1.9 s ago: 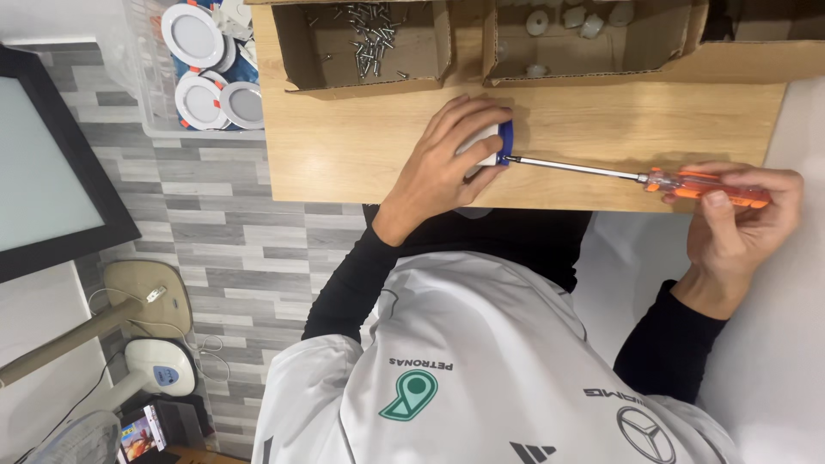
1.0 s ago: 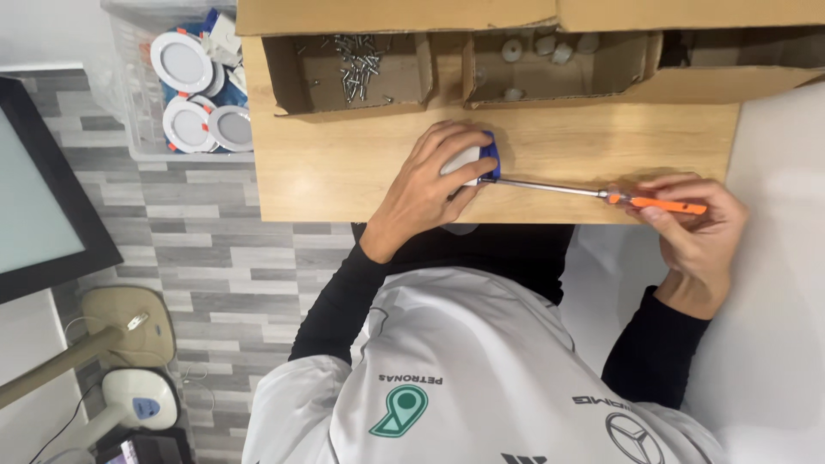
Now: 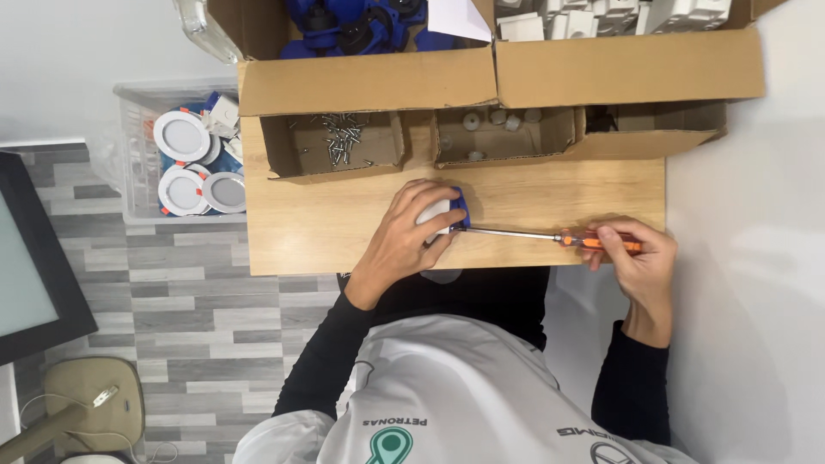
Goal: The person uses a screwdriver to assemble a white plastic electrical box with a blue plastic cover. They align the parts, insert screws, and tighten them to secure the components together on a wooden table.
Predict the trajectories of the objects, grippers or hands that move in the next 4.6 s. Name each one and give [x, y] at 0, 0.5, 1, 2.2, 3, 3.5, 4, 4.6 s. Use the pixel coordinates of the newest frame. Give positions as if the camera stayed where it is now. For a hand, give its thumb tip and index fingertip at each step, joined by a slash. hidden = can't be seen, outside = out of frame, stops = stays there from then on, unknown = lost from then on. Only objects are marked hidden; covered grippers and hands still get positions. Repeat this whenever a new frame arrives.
orange-handled screwdriver: [552, 237] [554, 234] [551, 233] [558, 232] [563, 227] [566, 229] [571, 231] [574, 202]
left hand: [458, 227]/[462, 214] [458, 228]/[468, 214] [459, 229]/[467, 217] [456, 235]/[462, 224] [458, 235]/[462, 223] [454, 234]/[459, 225] [461, 234]/[459, 228] [448, 228]/[446, 224]
right hand: [601, 229]/[594, 231] [607, 226]/[594, 220] [607, 224]/[590, 220] [592, 238]/[594, 225] [597, 237]/[606, 228] [606, 235]/[607, 230] [609, 244]/[620, 239] [611, 216]/[620, 213]

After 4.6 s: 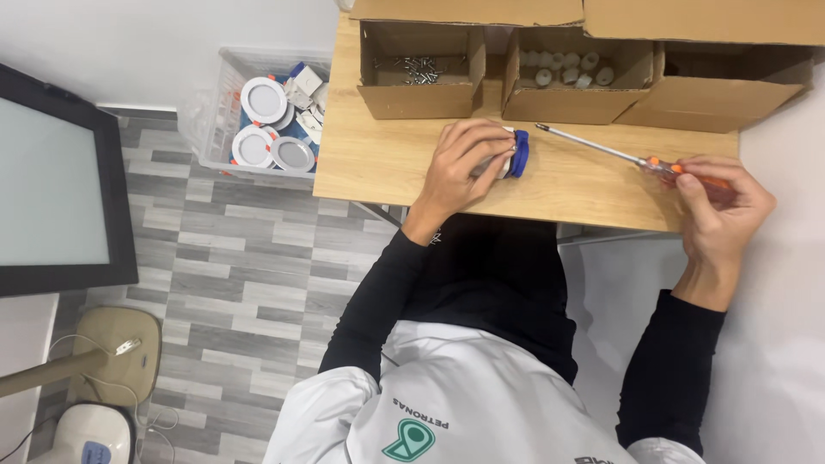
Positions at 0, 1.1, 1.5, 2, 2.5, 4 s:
orange-handled screwdriver: [637, 160] [601, 146] [600, 145] [599, 146] [595, 145] [603, 149]
blue flip-lid socket cover: [520, 153] [522, 144] [524, 150] [524, 150] [524, 150] [545, 188]
left hand: [511, 155]/[511, 147] [494, 143]/[494, 146] [482, 146]/[476, 165] [428, 85]/[431, 82] [460, 79]/[452, 61] [556, 228]/[562, 184]
right hand: [677, 172]/[686, 171] [629, 156]/[642, 147] [633, 156]/[640, 148] [631, 159]/[638, 151] [625, 159]/[638, 151] [615, 178]/[621, 164]

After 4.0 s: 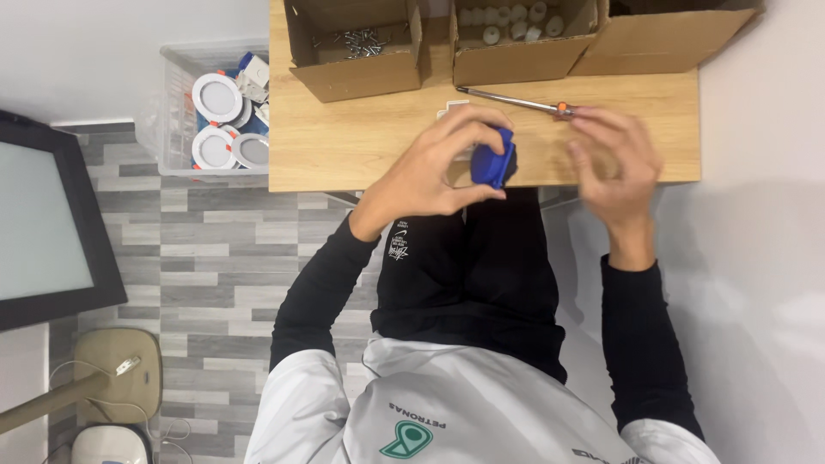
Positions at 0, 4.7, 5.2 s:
right hand: [567, 138]/[571, 122] outside [541, 103]/[538, 98]

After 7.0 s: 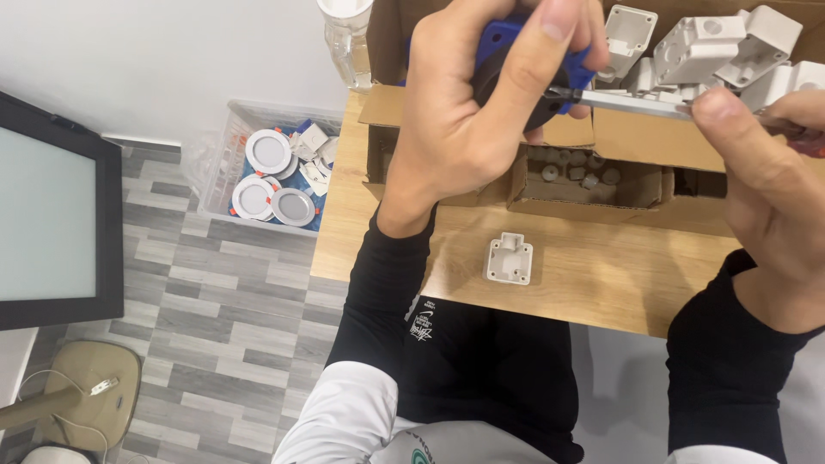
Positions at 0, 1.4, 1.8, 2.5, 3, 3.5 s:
orange-handled screwdriver: [715, 113] [703, 137] [730, 135] [699, 138] [708, 152] [720, 141]
blue flip-lid socket cover: [526, 71] [546, 79] [574, 82] [548, 81] [540, 78] [568, 72]
left hand: [560, 7]/[587, 53] [539, 15]/[563, 45] [584, 0]/[606, 64] [541, 13]/[583, 44] [517, 10]/[564, 36] outside/[596, 39]
right hand: [728, 112]/[715, 94] [710, 117]/[674, 121] [751, 106]/[681, 117] [734, 120]/[672, 118] [738, 127]/[674, 126] [741, 110]/[678, 123]

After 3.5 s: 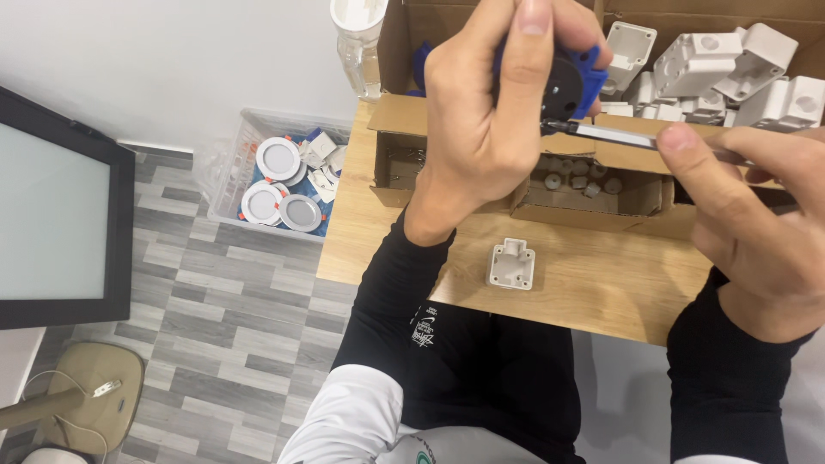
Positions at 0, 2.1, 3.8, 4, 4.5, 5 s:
orange-handled screwdriver: [709, 152] [781, 114] hidden outside [705, 192] [703, 216]
blue flip-lid socket cover: [557, 85] hidden [552, 132] [608, 57] [639, 86] [639, 75]
left hand: [536, 9]/[584, 55] [450, 411]/[478, 423] [502, 169]/[526, 118] [595, 112]/[616, 22] [664, 143]/outside [642, 145]/outside
right hand: [728, 124]/[669, 135] [775, 119]/[776, 85] outside/[822, 94] [790, 80]/outside [632, 164]/[718, 67] [617, 156]/[712, 72]

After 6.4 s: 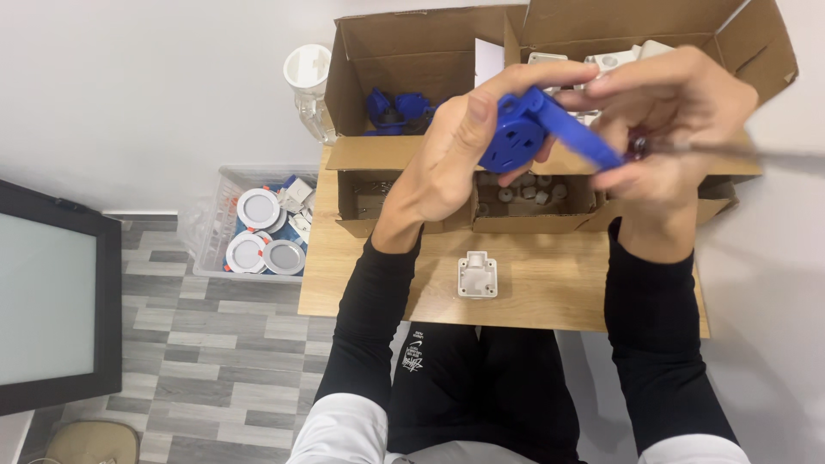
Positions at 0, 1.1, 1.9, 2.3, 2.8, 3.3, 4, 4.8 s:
orange-handled screwdriver: [709, 150] [693, 165] [645, 263] [683, 244] [658, 213] [711, 194] [699, 184] [694, 160]
blue flip-lid socket cover: [518, 131] [513, 126] [518, 135] [526, 141] [532, 120] [554, 121] [543, 122] [547, 100]
left hand: [483, 98]/[586, 78] [472, 84]/[581, 66] [505, 171]/[555, 71] [542, 173]/[541, 75] [528, 141]/[548, 72] [548, 160]/[544, 62] [545, 150]/[562, 105] [531, 132]/[548, 91]
right hand: [591, 170]/[603, 86] [564, 175]/[613, 67] [530, 197]/[607, 111] [600, 194]/[594, 84] [568, 139]/[579, 99] [582, 131]/[614, 92] [613, 127]/[608, 59] [609, 107]/[613, 45]

